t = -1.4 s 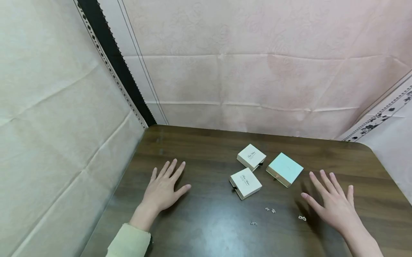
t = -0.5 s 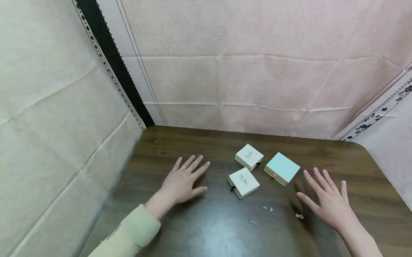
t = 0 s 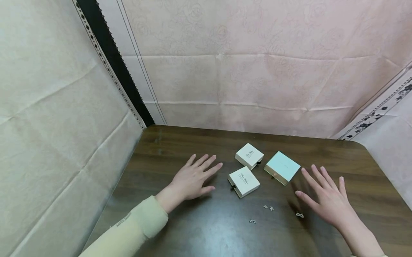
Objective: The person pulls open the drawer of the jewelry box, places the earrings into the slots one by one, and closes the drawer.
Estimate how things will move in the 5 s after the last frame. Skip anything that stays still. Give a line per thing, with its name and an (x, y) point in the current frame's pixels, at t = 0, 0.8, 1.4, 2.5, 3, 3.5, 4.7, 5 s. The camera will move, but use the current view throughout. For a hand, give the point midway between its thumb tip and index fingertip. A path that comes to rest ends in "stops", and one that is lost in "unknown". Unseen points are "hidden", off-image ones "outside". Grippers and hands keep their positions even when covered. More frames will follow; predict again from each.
white drawer-style jewelry box: (244, 182) (244, 182) (245, 181) (246, 180) (243, 181) (238, 180) stops
left hand: (217, 176) (234, 186) (242, 191) (249, 190) (246, 190) (241, 187) (243, 190) (239, 190)

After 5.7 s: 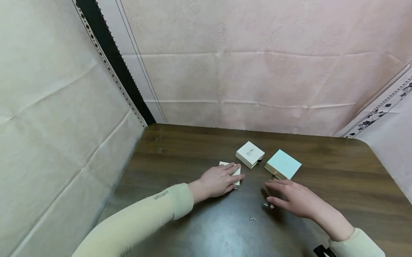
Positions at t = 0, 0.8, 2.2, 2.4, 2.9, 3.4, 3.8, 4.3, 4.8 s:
white drawer-style jewelry box: (230, 175) (221, 171) (222, 172) (222, 172) (220, 171) (216, 169) (211, 167) stops
left hand: (239, 182) (231, 170) (224, 178) (224, 178) (224, 177) (220, 172) (216, 170) unknown
right hand: (264, 192) (256, 188) (249, 185) (245, 183) (239, 180) (234, 176) (226, 172) (222, 169) (220, 168)

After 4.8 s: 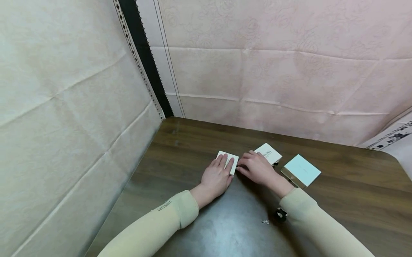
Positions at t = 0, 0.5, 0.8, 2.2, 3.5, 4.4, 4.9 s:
right hand: (236, 167) (236, 167) (237, 167) (236, 169) (247, 170) (249, 170) (257, 174)

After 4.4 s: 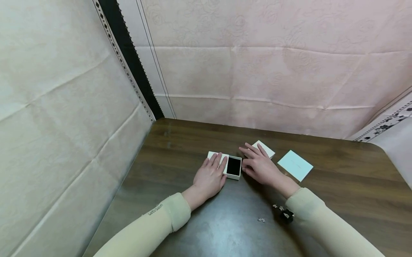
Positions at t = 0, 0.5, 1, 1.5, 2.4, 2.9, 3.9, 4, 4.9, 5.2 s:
small silver earring: (259, 220) (259, 220) (259, 220) (259, 220) (259, 220) (259, 217) (251, 195) (250, 191) (241, 164) (237, 161)
right hand: (243, 169) (251, 173) (256, 184) (258, 200) (259, 216) (258, 216) (252, 196) (251, 192) (241, 165) (238, 162)

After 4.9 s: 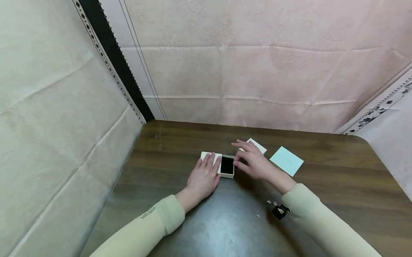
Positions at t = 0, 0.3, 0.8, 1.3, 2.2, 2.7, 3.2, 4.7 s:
right hand: (234, 164) (231, 161) (228, 161) (228, 164) (227, 162) (227, 162) (229, 161) (248, 181)

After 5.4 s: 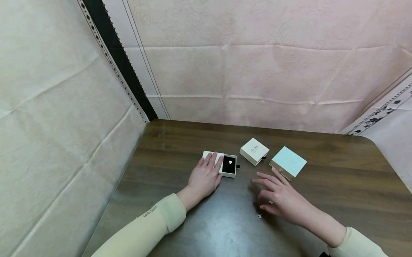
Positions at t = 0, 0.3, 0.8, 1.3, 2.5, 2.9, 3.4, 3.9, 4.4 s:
small silver earring: (259, 216) (259, 216) (259, 216) (260, 217) (256, 202) (245, 184) (237, 169) (232, 165) (230, 167)
right hand: (260, 205) (257, 211) (258, 216) (260, 217) (256, 203) (246, 184) (236, 171) (231, 166) (229, 166)

